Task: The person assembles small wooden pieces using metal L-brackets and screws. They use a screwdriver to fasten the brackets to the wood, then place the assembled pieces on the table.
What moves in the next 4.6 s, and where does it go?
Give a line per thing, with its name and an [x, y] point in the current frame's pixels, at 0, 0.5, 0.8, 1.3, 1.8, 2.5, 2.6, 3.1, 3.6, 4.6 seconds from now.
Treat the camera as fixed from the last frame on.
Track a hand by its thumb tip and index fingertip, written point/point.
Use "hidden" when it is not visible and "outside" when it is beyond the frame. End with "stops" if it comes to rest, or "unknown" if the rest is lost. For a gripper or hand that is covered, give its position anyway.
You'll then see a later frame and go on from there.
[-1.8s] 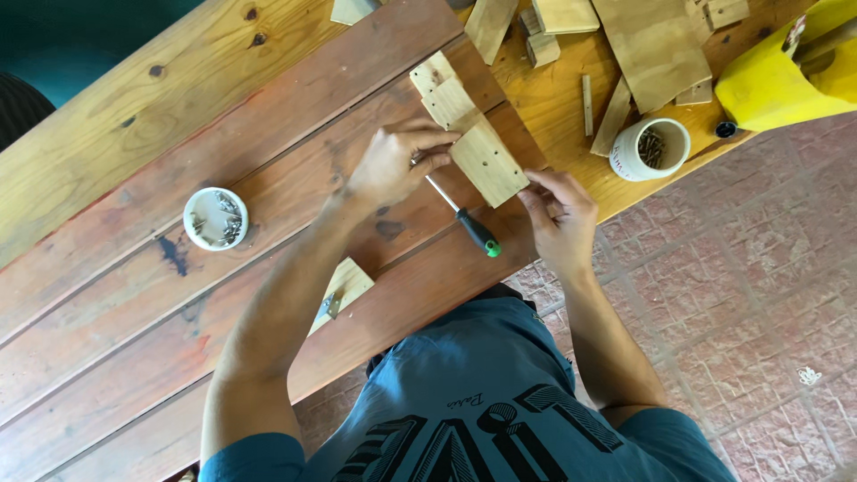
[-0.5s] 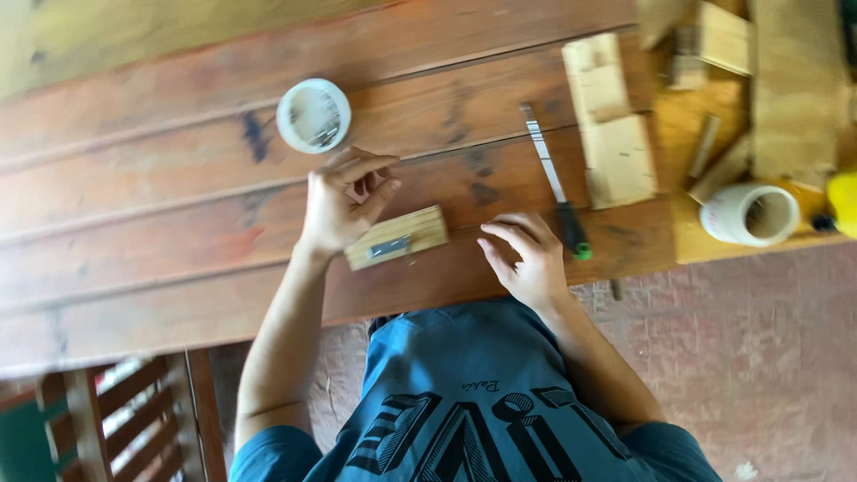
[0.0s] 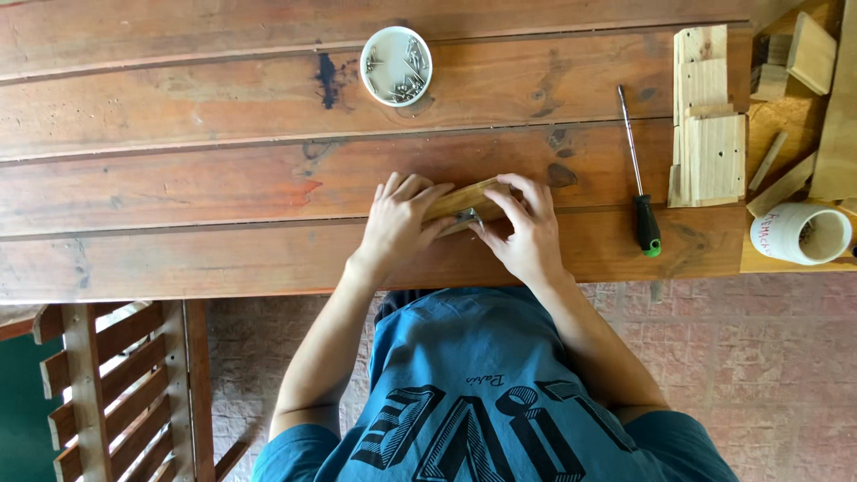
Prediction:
light wooden block with a centre hole: [458, 205] [459, 199] [469, 195] [486, 203] [492, 206] [533, 188] [542, 182] [561, 161] [503, 132] [444, 142]
metal L-bracket: [469, 217] [468, 215] [476, 217] [494, 223] [500, 224] [546, 199] [558, 193] [584, 171] [522, 140] [454, 154]
screwdriver with black and green handle: [640, 191] [640, 191] [640, 191] [640, 191] [640, 191] [640, 191] [640, 191] [642, 187] [619, 216] [516, 234]
small metal screw: hidden hidden hidden hidden hidden [548, 202] [561, 195] [594, 171] [522, 141] [439, 159]
left hand: [449, 220]/[450, 188] [457, 223]/[455, 196] [470, 223]/[467, 200] [483, 239]/[481, 204] [487, 239]/[489, 211] [557, 216]/[550, 212] [568, 207]/[557, 206] [600, 177]/[589, 176] [530, 148]/[522, 143] [435, 168]/[427, 147]
right hand: [474, 217]/[485, 191] [470, 215]/[476, 207] [489, 209]/[478, 203] [502, 216]/[493, 215] [514, 221]/[506, 218] [590, 224]/[599, 213] [608, 227]/[618, 216] [632, 220]/[665, 196] [625, 241]/[627, 222] [523, 256]/[521, 239]

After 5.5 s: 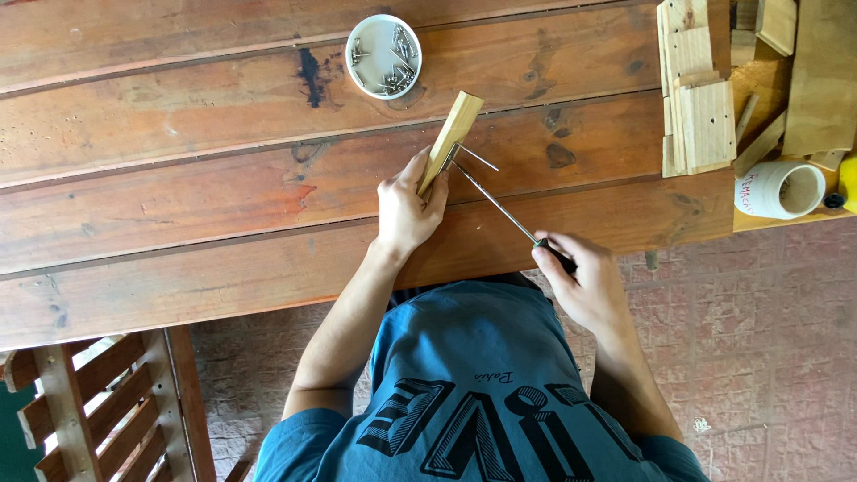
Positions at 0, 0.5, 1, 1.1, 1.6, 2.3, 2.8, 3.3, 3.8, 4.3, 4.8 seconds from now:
right hand: [537, 250]/[537, 244] [550, 255]/[556, 241] [551, 251]/[552, 237] [544, 250]/[549, 235] [543, 249]/[552, 240] [548, 247]/[560, 241] [552, 254]/[558, 235] [563, 249]/[548, 241] [556, 248]/[542, 272] [550, 245]/[543, 273] [541, 235]/[528, 256]

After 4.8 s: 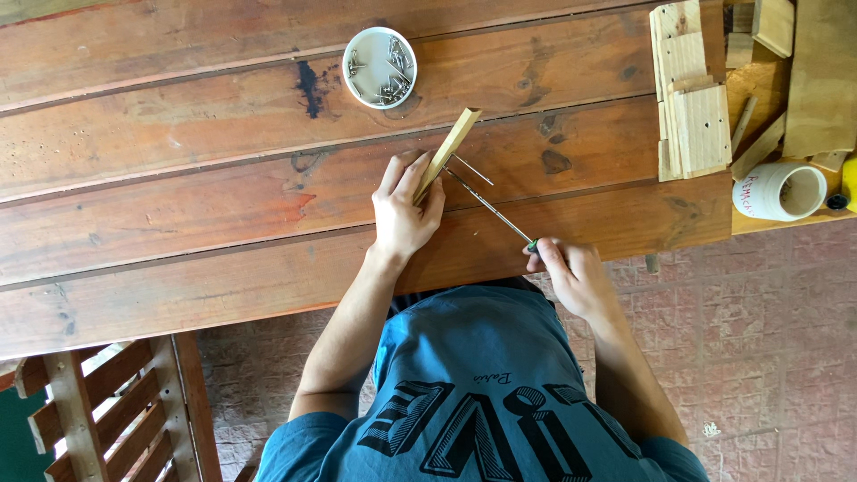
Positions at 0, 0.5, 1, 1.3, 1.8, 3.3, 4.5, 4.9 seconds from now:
light wooden block with a centre hole: [446, 157] [435, 150] [430, 148] stops
metal L-bracket: [458, 159] [449, 154] [444, 151] stops
screwdriver with black and green handle: [522, 236] [518, 228] [518, 220] [522, 216] [521, 216] [522, 224] stops
small metal screw: [446, 169] [439, 165] [436, 163] stops
left hand: [435, 178]/[433, 153] [426, 173]/[425, 149] [423, 172]/[419, 146] stops
right hand: [538, 239]/[526, 260] [517, 245]/[524, 254] [528, 239]/[542, 227] [533, 231]/[535, 220] [535, 236]/[531, 221] [529, 241]/[534, 223] [538, 238]/[531, 241] [526, 241]/[529, 245]

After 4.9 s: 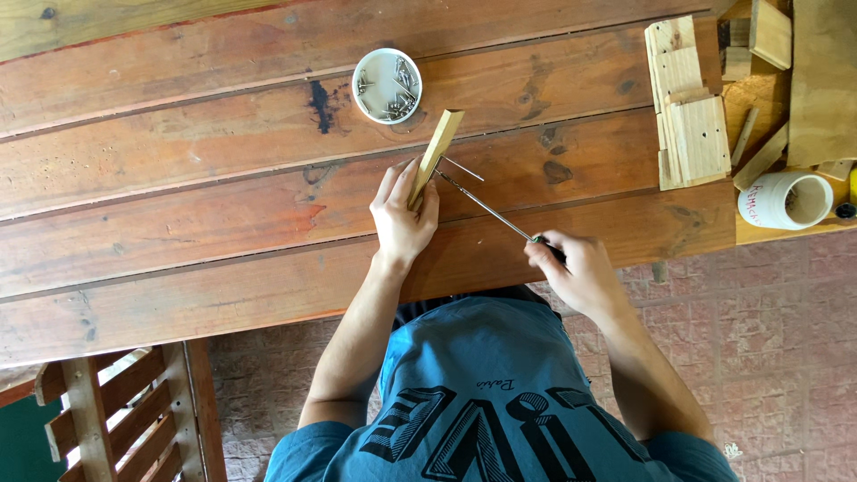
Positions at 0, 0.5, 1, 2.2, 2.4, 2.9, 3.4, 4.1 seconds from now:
light wooden block with a centre hole: [434, 158] [431, 155] [450, 146] [496, 169] [484, 174] [467, 175] [449, 156] [447, 138]
metal L-bracket: [447, 159] [446, 161] [459, 153] [507, 179] [497, 182] [478, 182] [460, 167] [460, 149]
screwdriver with black and green handle: [522, 233] [520, 234] [616, 202] [639, 184] stops
small metal screw: [438, 171] [438, 174] [450, 161] [498, 188] [488, 191] [469, 192] [453, 179] [452, 157]
left hand: [427, 183]/[422, 157] [426, 183]/[420, 157] [452, 169]/[442, 146] [487, 200]/[485, 176] [479, 201]/[474, 178] [463, 206]/[455, 180] [449, 193]/[442, 165] [447, 173]/[441, 144]
right hand: [529, 248]/[533, 253] [525, 255]/[534, 242] [619, 223]/[633, 209] [499, 192]/[507, 184] [489, 191]/[494, 187] [472, 197]/[470, 192] [460, 186]/[455, 173] [455, 164]/[449, 154]

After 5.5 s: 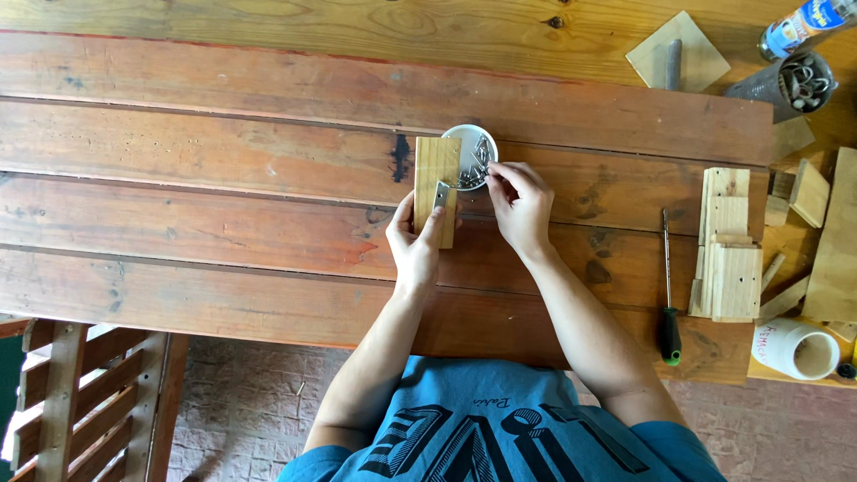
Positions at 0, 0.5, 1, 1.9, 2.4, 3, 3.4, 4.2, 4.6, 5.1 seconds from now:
light wooden block with a centre hole: [435, 190] [462, 191] [517, 270] [501, 288] [501, 288] [501, 288] [501, 288] [501, 288] [501, 288] [505, 295]
metal L-bracket: [442, 194] [476, 204] [520, 266] [519, 288] [525, 232] [511, 207] stops
left hand: [442, 205]/[429, 185] [461, 219]/[442, 187] [512, 283]/[520, 256] [486, 282]/[487, 276] [508, 265]/[507, 253] [483, 230]/[483, 229] [480, 232]/[482, 229] [479, 246]/[477, 232] [471, 323]/[458, 277] [469, 317]/[465, 276]
right hand: [491, 171]/[486, 164] [514, 201]/[517, 180] [532, 275]/[533, 269] [539, 295]/[536, 288] [549, 243]/[548, 242] [533, 233]/[536, 228] [536, 232]/[538, 225] [552, 246]/[559, 241] [551, 316]/[562, 283] [541, 315]/[547, 283]

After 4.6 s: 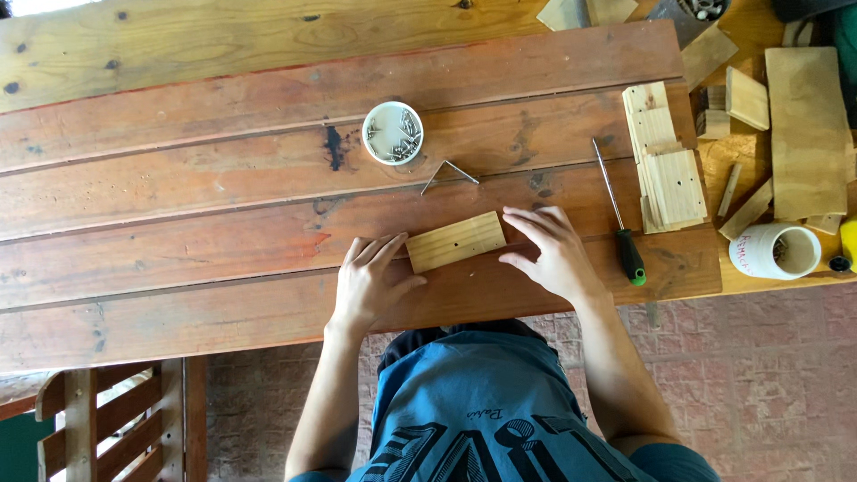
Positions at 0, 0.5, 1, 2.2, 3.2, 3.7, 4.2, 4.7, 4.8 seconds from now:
light wooden block with a centre hole: [455, 242] [457, 246] [488, 260] [695, 182] [675, 168] stops
left hand: [425, 276]/[404, 236] [424, 274]/[410, 234] [450, 270]/[444, 232] [664, 177]/[667, 138] [678, 149]/[669, 116] [601, 192]/[596, 184] [463, 230]/[463, 225] [417, 231]/[416, 232] [420, 233]/[420, 232]
right hand: [502, 254]/[500, 216] [496, 258]/[491, 224] [528, 286]/[532, 265] [713, 232]/[765, 219] [694, 212]/[736, 196] [715, 215]/[732, 208] [606, 286]/[594, 289] [448, 265]/[451, 271] [445, 256]/[446, 258]

